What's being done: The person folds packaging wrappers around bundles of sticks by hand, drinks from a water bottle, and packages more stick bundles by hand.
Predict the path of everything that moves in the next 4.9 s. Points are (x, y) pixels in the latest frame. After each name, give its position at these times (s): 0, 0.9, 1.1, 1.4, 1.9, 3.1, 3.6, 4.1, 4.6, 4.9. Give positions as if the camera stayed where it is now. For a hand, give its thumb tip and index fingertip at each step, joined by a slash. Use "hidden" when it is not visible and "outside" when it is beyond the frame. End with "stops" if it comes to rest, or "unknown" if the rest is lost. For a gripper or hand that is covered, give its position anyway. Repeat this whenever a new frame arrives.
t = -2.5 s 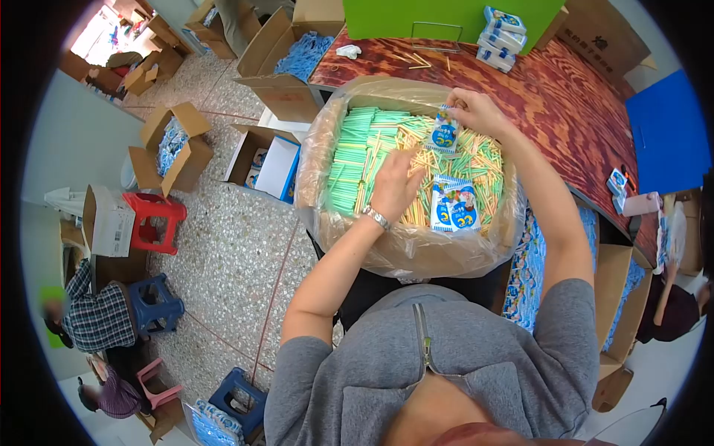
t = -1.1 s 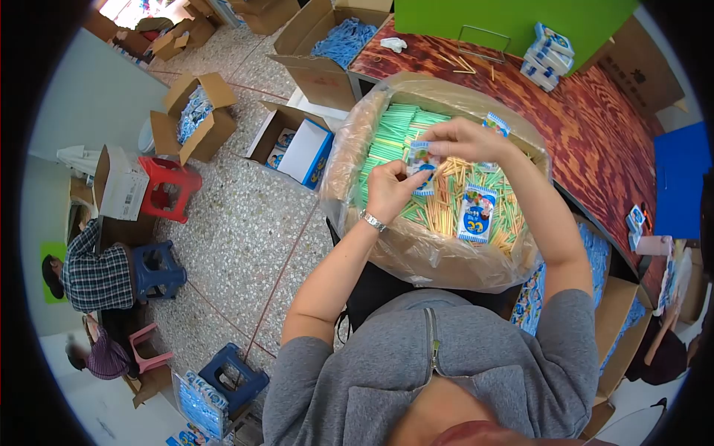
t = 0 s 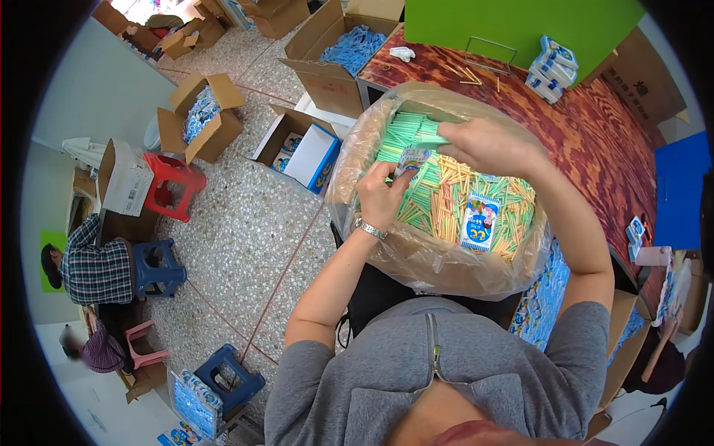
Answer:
blue and white printed wrapper: (412, 163) (500, 156) (501, 156) (493, 160) (493, 160) (493, 160) (493, 160) (493, 160) hidden hidden
blue and white printed wrapper: (480, 222) (480, 222) (480, 222) (479, 218) (478, 189) (408, 172) (410, 160) (426, 170) (484, 155) (488, 155)
bundle of green sticks: hidden hidden hidden hidden hidden (401, 114) (440, 131) (443, 160) hidden hidden
left hand: (412, 174)/(400, 174) (466, 161)/(462, 145) (477, 182)/(481, 166) (480, 182)/(481, 173) (472, 206)/(466, 194) (410, 186)/(401, 188) (409, 176)/(397, 176) (424, 179)/(416, 175) (462, 181)/(450, 144) (479, 197)/(482, 177)
right hand: (442, 151)/(454, 142) (497, 144)/(492, 124) (498, 147)/(499, 131) (492, 207)/(498, 200) (491, 180)/(491, 175) (404, 121)/(405, 117) (440, 143)/(453, 139) (455, 173)/(458, 145) (493, 154)/(487, 118) (497, 153)/(503, 124)

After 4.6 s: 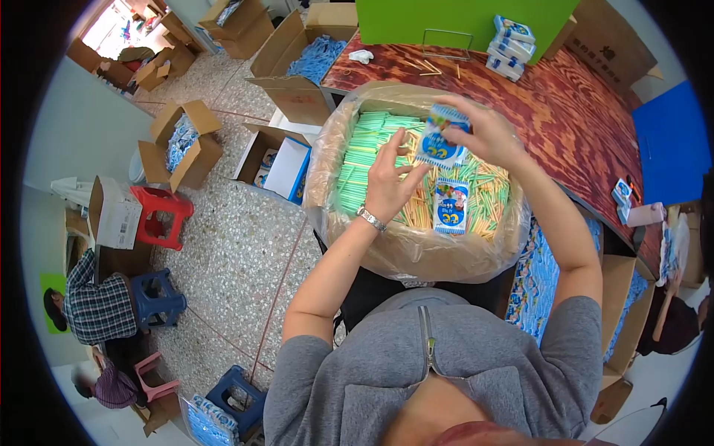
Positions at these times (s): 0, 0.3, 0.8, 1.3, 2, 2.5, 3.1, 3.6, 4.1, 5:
blue and white printed wrapper: (442, 137) (452, 139) (454, 129) stops
blue and white printed wrapper: (451, 206) (451, 206) (453, 205) (439, 187) (406, 187) (380, 183) (361, 188) (346, 184) (338, 181) (357, 175)
blue and white printed wrapper: hidden hidden hidden (455, 211) (392, 184) (361, 182) (378, 203) (334, 194) (326, 192) (344, 180)
bundle of green sticks: hidden hidden hidden hidden hidden hidden hidden hidden (362, 143) (372, 163)
left hand: (424, 166)/(406, 132) (447, 180)/(448, 161) (440, 174)/(438, 163) (429, 186)/(425, 191) (407, 187)/(399, 184) (381, 180)/(376, 169) (372, 194)/(368, 188) (356, 190)/(342, 183) (351, 187)/(335, 181) (368, 181)/(342, 167)
right hand: (448, 134)/(437, 101) (459, 135)/(460, 106) (463, 192)/(465, 182) (452, 170)/(453, 166) (413, 160)/(407, 148) (380, 159)/(368, 147) (376, 182)/(372, 174) (360, 163)/(369, 150) (363, 150)/(370, 143) (394, 166)/(396, 149)

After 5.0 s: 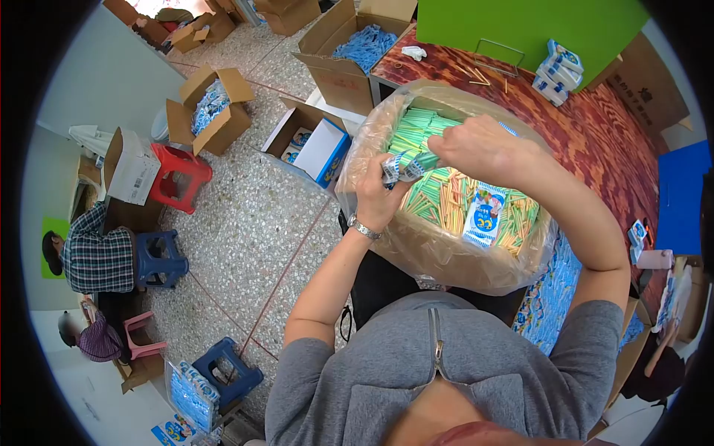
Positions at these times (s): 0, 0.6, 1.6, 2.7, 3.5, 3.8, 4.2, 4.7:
blue and white printed wrapper: (406, 168) (484, 152) (507, 137) stops
blue and white printed wrapper: (390, 171) (418, 159) (406, 180) (412, 167) (441, 166) (480, 170) (508, 165) (497, 164)
bundle of green sticks: hidden hidden (414, 144) (430, 149) (441, 158) hidden hidden hidden
left hand: (415, 177)/(392, 158) (433, 167)/(421, 162) (421, 191)/(414, 182) (418, 184)/(403, 173) (437, 182)/(424, 172) (468, 188)/(462, 169) (475, 230)/(476, 222) (481, 207)/(477, 193)
right hand: (448, 167)/(453, 150) (492, 150)/(490, 132) (410, 152)/(414, 145) (443, 159)/(452, 146) (459, 172)/(437, 129) (474, 175)/(460, 138) (499, 159)/(507, 146) (507, 195)/(508, 192)

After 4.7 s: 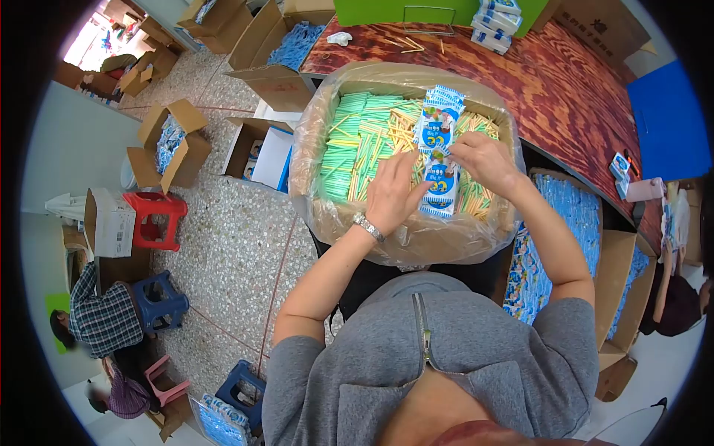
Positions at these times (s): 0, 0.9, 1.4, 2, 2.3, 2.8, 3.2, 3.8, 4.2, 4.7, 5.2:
blue and white printed wrapper: (440, 178) (314, 182) (316, 173) (350, 148) (358, 146) (384, 147) (432, 132) (426, 136) stops
blue and white printed wrapper: hidden (436, 191) (436, 191) (436, 191) (436, 191) (436, 191) (436, 191) (441, 191) (441, 178) (341, 165) (301, 159)
bundle of green and yellow sticks: hidden hidden (333, 132) (364, 130) (360, 132) hidden hidden hidden hidden hidden hidden
left hand: (427, 178)/(419, 165) (323, 185)/(316, 185) (322, 183)/(316, 186) (349, 167)/(337, 161) (358, 166)/(346, 155) (388, 159)/(375, 151) (406, 153)/(401, 132) (433, 189)/(433, 155) (431, 182)/(421, 152) (342, 181)/(339, 187) (307, 175)/(307, 181)
right hand: (455, 158)/(456, 154) (345, 144)/(348, 139) (342, 135)/(345, 131) (377, 135)/(383, 125) (382, 142)/(378, 120) (393, 151)/(358, 119) (440, 126)/(429, 109) (448, 176)/(455, 167) (461, 159)/(449, 143) (347, 139)/(346, 141) (341, 149)/(342, 143)

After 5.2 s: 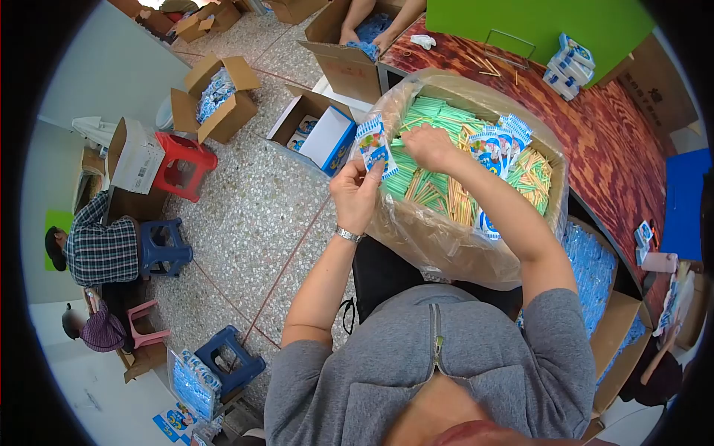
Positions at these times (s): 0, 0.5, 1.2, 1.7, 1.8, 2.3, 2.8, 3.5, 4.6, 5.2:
blue and white printed wrapper: (376, 146) (430, 142) (497, 160) (509, 158) (502, 160) (515, 160) (504, 163) stops
blue and white printed wrapper: (488, 222) (488, 222) (488, 222) (488, 222) (488, 222) (488, 222) (494, 216) (495, 194) (433, 197) (439, 162)
bundle of green sticks: (404, 139) (458, 119) (506, 150) hidden hidden hidden hidden hidden hidden hidden
bundle of green sticks: hidden hidden hidden hidden hidden hidden hidden hidden (400, 150) (474, 129)
left hand: (380, 163)/(376, 170) (422, 162)/(413, 157) (477, 172)/(474, 160) (479, 172)/(476, 151) (484, 184)/(480, 160) (495, 176)/(501, 149) (495, 178)/(501, 150) (486, 187)/(481, 180) (426, 206)/(417, 208) (433, 179)/(418, 174)
right hand: (409, 148)/(410, 142) (464, 130)/(473, 120) (521, 156)/(516, 131) (511, 150)/(506, 128) (499, 154)/(495, 132) (520, 166)/(536, 137) (507, 201)/(516, 190) (512, 178)/(507, 170) (402, 160)/(407, 150) (472, 144)/(481, 141)

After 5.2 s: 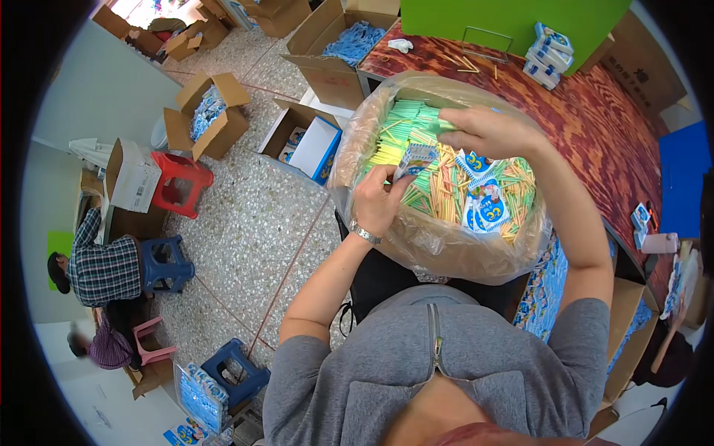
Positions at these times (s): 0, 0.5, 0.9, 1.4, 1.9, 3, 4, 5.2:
blue and white printed wrapper: (415, 161) (429, 155) (457, 155) (481, 155) (474, 167) (474, 167) (474, 167) hidden
blue and white printed wrapper: (489, 204) (489, 204) (489, 204) (489, 204) (501, 209) (378, 158) (392, 149) (466, 163)
bundle of green sticks: (443, 125) (446, 140) hidden hidden hidden hidden hidden hidden
left hand: (411, 178)/(396, 175) (427, 169)/(416, 161) (446, 164)/(441, 152) (471, 185)/(478, 173) (473, 187)/(479, 175) (384, 169)/(377, 176) (391, 166)/(380, 166) (451, 169)/(448, 153)
right hand: (442, 139)/(452, 135) (461, 162)/(467, 139) (456, 168)/(442, 116) (492, 154)/(495, 138) (499, 196)/(505, 188) (406, 143)/(406, 141) (435, 129)/(451, 129) (474, 157)/(468, 136)

